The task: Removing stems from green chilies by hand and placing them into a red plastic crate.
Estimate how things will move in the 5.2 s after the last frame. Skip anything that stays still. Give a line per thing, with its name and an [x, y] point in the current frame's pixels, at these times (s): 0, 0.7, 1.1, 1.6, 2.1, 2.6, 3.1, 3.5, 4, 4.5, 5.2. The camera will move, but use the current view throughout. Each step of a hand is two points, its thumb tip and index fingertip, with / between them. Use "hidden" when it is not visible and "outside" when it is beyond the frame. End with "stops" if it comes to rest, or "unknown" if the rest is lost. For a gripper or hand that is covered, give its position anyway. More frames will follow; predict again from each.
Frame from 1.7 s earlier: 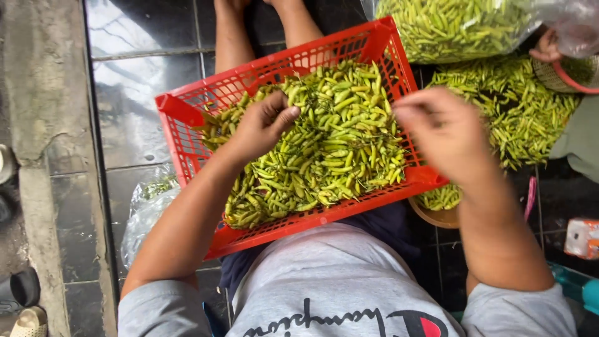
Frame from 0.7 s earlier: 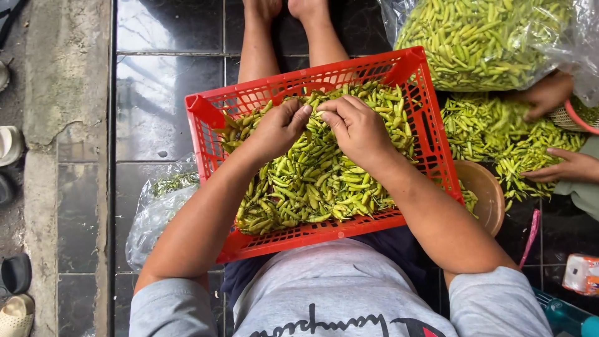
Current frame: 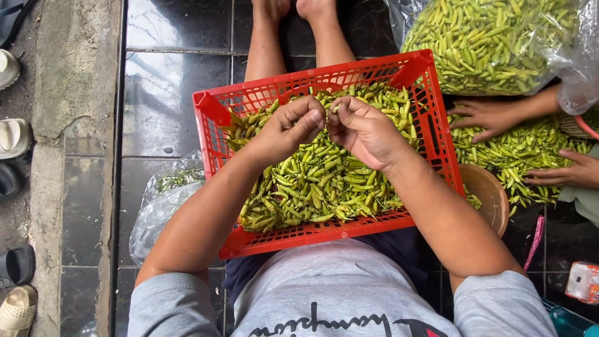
small bunch of green chilies: [333, 112] [336, 105] [337, 101] [337, 107] [340, 114] [342, 120] [344, 126] [344, 131] [343, 136] [343, 142] [338, 138]
bunch of dark green chili stems: hidden [291, 120] [292, 120] [292, 120] [292, 119] [297, 124] [301, 128] [304, 130] hidden hidden hidden
left hand: [319, 108]/[323, 123] [298, 101]/[303, 101] [324, 117]/[332, 126] [328, 120]/[326, 126] [302, 99]/[300, 108] [323, 126]/[327, 131] [326, 119]/[324, 127] [309, 118]/[319, 118] [334, 136]/[330, 141] [333, 137]/[333, 152] [329, 143]/[323, 148]
right hand: [340, 105]/[333, 106] [321, 135]/[323, 140] [338, 110]/[334, 103] [333, 114]/[336, 107] [384, 107]/[377, 101] [355, 138]/[357, 135] [344, 133]/[341, 123] [354, 121]/[355, 126] [346, 138]/[345, 137] [346, 138]/[343, 143] [343, 142]/[346, 143]

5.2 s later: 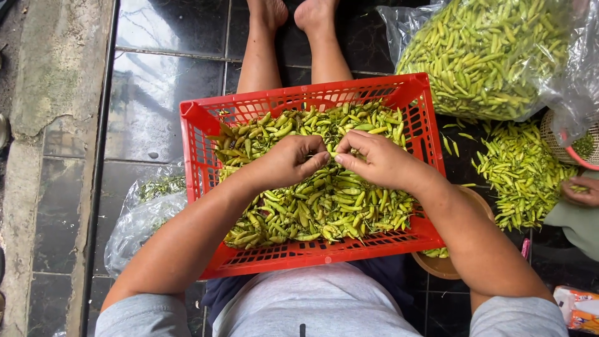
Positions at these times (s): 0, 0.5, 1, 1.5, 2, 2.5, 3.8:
small bunch of green chilies: [335, 154] [395, 138] [374, 144] [344, 132] [367, 131] [369, 131] [352, 156]
left hand: [326, 158]/[319, 163] [317, 141]/[320, 149] [316, 139]/[324, 150] [335, 151]/[332, 164] [327, 157]/[330, 163] [334, 183]/[331, 181] [334, 155]/[332, 165]
right hand: [340, 158]/[343, 158] [386, 136]/[371, 124] [365, 145]/[363, 139] [347, 126]/[346, 123] [365, 112]/[358, 117] [354, 130]/[352, 121] [351, 153]/[344, 152]

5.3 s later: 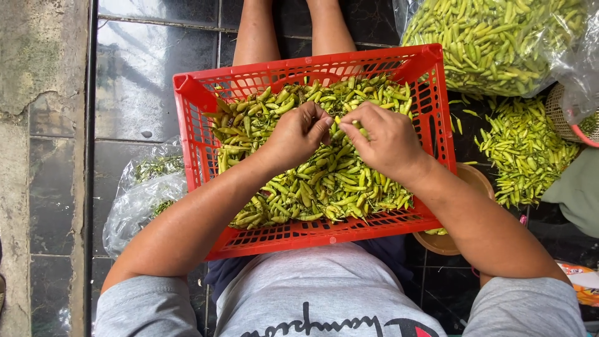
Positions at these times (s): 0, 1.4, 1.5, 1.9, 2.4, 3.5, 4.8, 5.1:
handful of green chilies: hidden hidden [375, 147] [360, 139] [321, 128] hidden hidden hidden
left hand: [331, 122]/[328, 129] [298, 85]/[302, 86] [298, 79]/[300, 84] [297, 72]/[298, 79] [298, 73]/[300, 79] [308, 87]/[305, 101] [304, 90]/[306, 100] [305, 91]/[306, 101]
right hand: [348, 121]/[349, 119] [403, 174]/[359, 123] [403, 166]/[346, 125] [386, 159]/[352, 110] [344, 148]/[326, 96] [338, 129]/[336, 120] [316, 182]/[312, 173] [313, 174]/[313, 171]

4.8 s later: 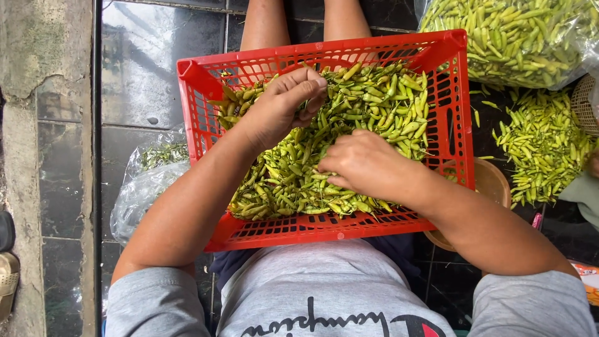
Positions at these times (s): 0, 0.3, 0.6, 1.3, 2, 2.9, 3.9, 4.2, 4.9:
bunch of dark green chili stems: hidden [302, 110] [306, 112] hidden hidden hidden hidden hidden [309, 121]
green chili: hidden hidden [345, 121] [360, 112] hidden hidden hidden hidden hidden
left hand: [319, 81]/[321, 92] [321, 83]/[321, 92] [320, 94]/[323, 94] [340, 101]/[326, 113] [323, 79]/[315, 102] [329, 84]/[320, 104] [332, 121]/[325, 119] [336, 101]/[334, 103] [329, 100]/[324, 109]
right hand: [327, 177]/[324, 168] [324, 168]/[324, 165] [354, 126]/[347, 128] [349, 123]/[344, 121] outside [375, 117]/[371, 113] [354, 117]/[351, 105] [342, 123]/[346, 104] [371, 110]/[360, 104]

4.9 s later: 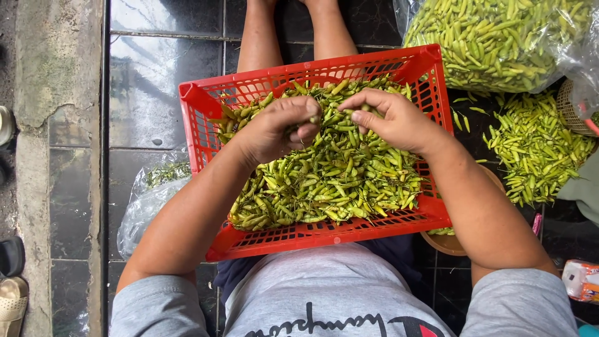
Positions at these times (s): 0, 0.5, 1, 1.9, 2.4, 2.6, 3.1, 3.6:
small bunch of green chilies: hidden hidden hidden [363, 115] [347, 143] [349, 140] [355, 133] [340, 158]
left hand: [313, 109]/[310, 117] [305, 110]/[316, 112] [338, 138]/[320, 140] [311, 99]/[315, 116] [324, 111]/[319, 129] [333, 141]/[321, 149] [324, 128]/[319, 144] [301, 83]/[305, 99]
right hand: [355, 116]/[344, 111] [364, 148]/[369, 147] [339, 139]/[343, 136] [362, 113]/[350, 115] [336, 150]/[338, 144] [340, 144]/[336, 135] [335, 142]/[335, 136] [329, 168]/[322, 167]

